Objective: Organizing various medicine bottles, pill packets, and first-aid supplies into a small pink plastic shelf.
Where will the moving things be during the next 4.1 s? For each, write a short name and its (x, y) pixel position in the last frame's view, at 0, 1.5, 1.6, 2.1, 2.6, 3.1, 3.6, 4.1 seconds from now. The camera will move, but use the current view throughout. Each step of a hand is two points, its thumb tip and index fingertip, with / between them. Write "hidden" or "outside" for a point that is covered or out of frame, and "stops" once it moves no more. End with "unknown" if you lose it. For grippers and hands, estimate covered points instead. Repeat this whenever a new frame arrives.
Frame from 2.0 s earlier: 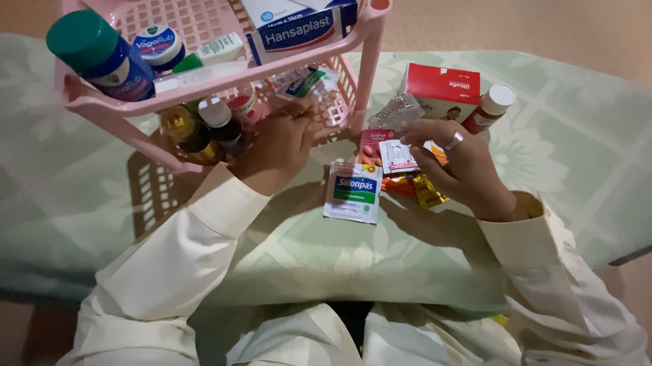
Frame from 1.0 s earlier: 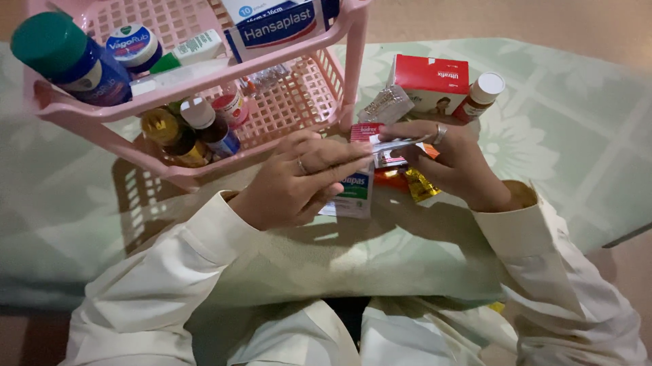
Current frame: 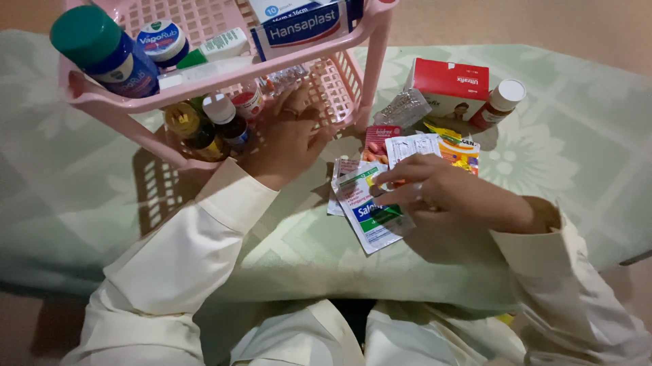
Salonpas sachet: (369, 208) (347, 189) stops
silver blister pack of orange pills: (288, 75) hidden hidden (352, 134) (388, 170) (394, 154) stops
blue bottle with teal cap: (107, 55) (107, 55) (107, 55) (107, 55) (107, 55) (107, 55) (107, 55) (95, 47)
left hand: (331, 131)/(321, 110) (323, 121)/(327, 61) (326, 122)/(329, 61) (337, 143)/(346, 132) (374, 197)/(375, 166) (369, 183)/(383, 143) (323, 146)/(332, 140) (133, 73)/(44, 3)
right hand: (406, 218)/(374, 204) (433, 163)/(436, 133) (450, 151)/(457, 126) (464, 143)/(473, 124) (419, 194)/(405, 152) (412, 166)/(405, 131) (426, 152)/(423, 130) (468, 132)/(459, 120)

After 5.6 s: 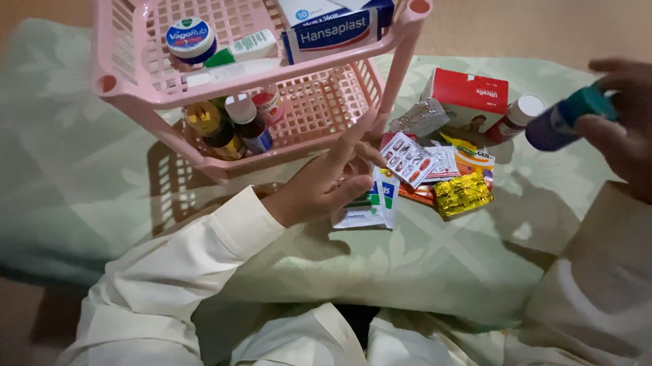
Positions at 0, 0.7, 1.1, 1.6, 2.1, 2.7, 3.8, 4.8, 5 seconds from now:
blue bottle with teal cap: (568, 119) (521, 136) stops
dark bottle with white cap and blue label: (250, 124) (250, 124) (250, 124) (261, 129) (341, 156) (441, 174) (556, 115) (562, 115) (562, 115)
brown bottle with gold cap and yellow label: (215, 130) (215, 130) (215, 130) (215, 130) (215, 130) (215, 130) (215, 130) (215, 130) (234, 136)
left hand: (368, 181)/(366, 108) (378, 211)/(399, 154) (308, 151)/(319, 138) (262, 138)/(246, 101) (341, 184)/(347, 174) (404, 214)/(419, 186) (381, 224)/(399, 215) (238, 162)/(224, 117) (234, 159)/(206, 123)
right hand: (571, 123)/(595, 82) (526, 150)/(541, 116) (580, 94)/(596, 88) (599, 88)/(602, 82) (500, 139)/(500, 116) (447, 196)/(443, 163) (552, 112)/(583, 92) (583, 113)/(575, 104) (592, 110)/(581, 99)

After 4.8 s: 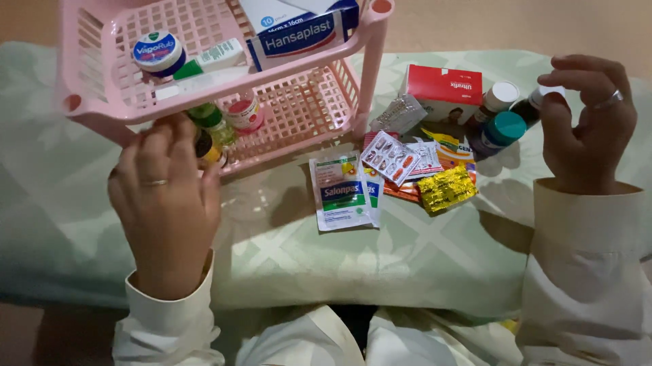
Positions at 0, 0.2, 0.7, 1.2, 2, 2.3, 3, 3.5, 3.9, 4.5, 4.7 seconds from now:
brown bottle with gold cap and yellow label: (206, 148) (205, 147) (263, 178) (376, 205) (522, 167) (514, 164) (526, 154) stops
left hand: (218, 172)/(200, 128) (216, 168)/(185, 135) (267, 187)/(250, 177) (373, 225)/(373, 183) (363, 222)/(381, 206) (356, 230)/(373, 223) (353, 233)/(369, 226) (294, 140)/(304, 121) (280, 132)/(276, 92) (312, 158)/(312, 121) (305, 165)/(322, 136)
right hand: (556, 105)/(547, 97) (565, 102)/(553, 92) (542, 113)/(531, 102) (381, 244)/(375, 161) (496, 185)/(529, 173) (504, 189)/(532, 159) (518, 180)/(548, 158) (552, 196)/(605, 165) (553, 198)/(588, 175) (552, 199)/(581, 179) (549, 199)/(577, 179)

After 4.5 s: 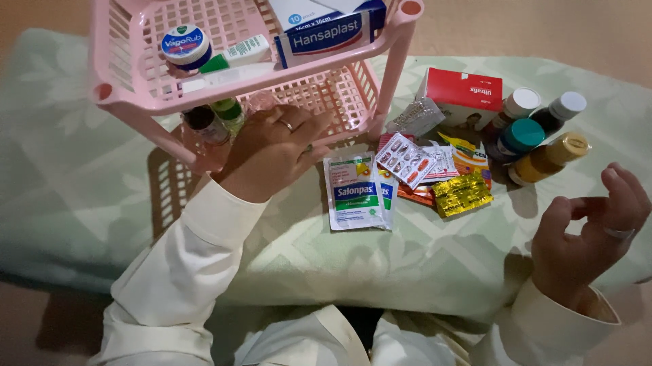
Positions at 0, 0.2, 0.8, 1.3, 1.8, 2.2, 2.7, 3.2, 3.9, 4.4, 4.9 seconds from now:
pink-liquid bottle with green cap: (261, 103) (268, 106) (325, 139) (340, 185) (349, 186) (374, 247) (563, 205) (548, 189) (570, 165) (569, 158) (569, 158)
left hand: (326, 155)/(330, 117) (319, 162)/(338, 133) (315, 151)/(341, 138) (315, 159)/(316, 124) (326, 176)/(332, 152) (353, 249)/(365, 235) (355, 221)/(373, 201) (339, 217)/(360, 208) (337, 223)/(360, 213) (328, 187)/(345, 179) (297, 130)/(296, 107)
right hand: (568, 206)/(601, 187) (565, 206)/(596, 187) (566, 207)/(587, 191) (555, 206)/(575, 189) (528, 217)/(557, 190) (367, 276)/(390, 206) (515, 215)/(572, 198) (517, 201)/(571, 193) (563, 191)/(592, 150) (585, 199)/(617, 164) (560, 234)/(555, 225)

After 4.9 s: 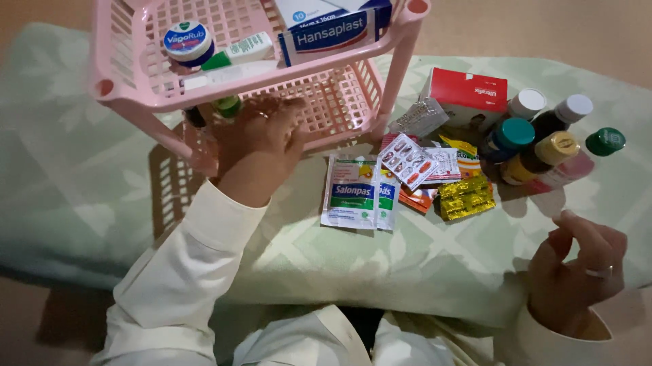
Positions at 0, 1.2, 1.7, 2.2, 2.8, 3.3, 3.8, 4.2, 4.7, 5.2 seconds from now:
slim green oil bottle: (228, 106) (373, 237) (583, 205) (582, 184) stops
small brown bottle with lilac cap: (196, 117) (196, 117) (196, 117) (196, 117) (196, 117) hidden hidden hidden (306, 146) (378, 187)
left hand: (302, 129)/(301, 106) (381, 274)/(412, 287) (381, 263)/(412, 271) (374, 253)/(397, 250) (298, 158)/(306, 127) (259, 144)/(244, 98) (237, 135)/(243, 101) (265, 142)/(277, 116) (302, 159)/(301, 131) (366, 164)/(377, 147)
right hand: (566, 238)/(561, 229) (381, 259)/(384, 204) (528, 210)/(583, 195) (550, 205)/(604, 184) (563, 222)/(639, 199) (570, 228)/(634, 208) (567, 229)/(627, 207) (563, 227)/(615, 206) (573, 233)/(619, 217) (404, 250)/(420, 194)

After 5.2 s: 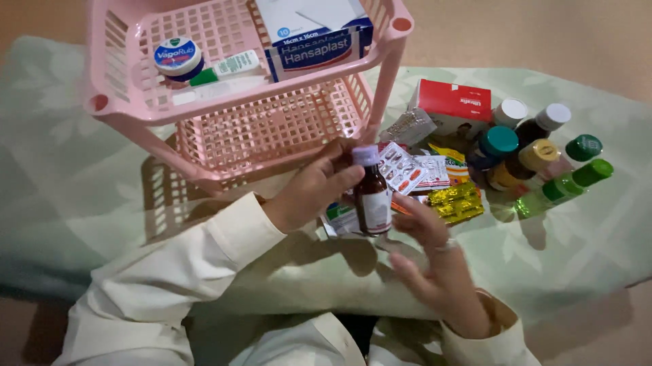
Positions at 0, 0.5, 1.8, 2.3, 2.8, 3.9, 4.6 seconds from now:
small brown bottle with lilac cap: (373, 195) (413, 209) (518, 198) stops
blue Hansaplast packet: (315, 54) (315, 54) (315, 54) (315, 54) (314, 50) (371, 183) (339, 183)
left hand: (362, 172)/(372, 156) (363, 204)/(380, 176) (359, 200)/(374, 195) (352, 215)/(375, 210) (297, 108)/(302, 84) (358, 179)/(362, 171) (341, 130)/(344, 127)
right hand: (399, 256)/(414, 201) (412, 238)/(452, 186) (509, 218)/(563, 200) (487, 228)/(509, 212) (469, 230)/(475, 219) (475, 231)/(480, 219) (467, 233)/(476, 220)

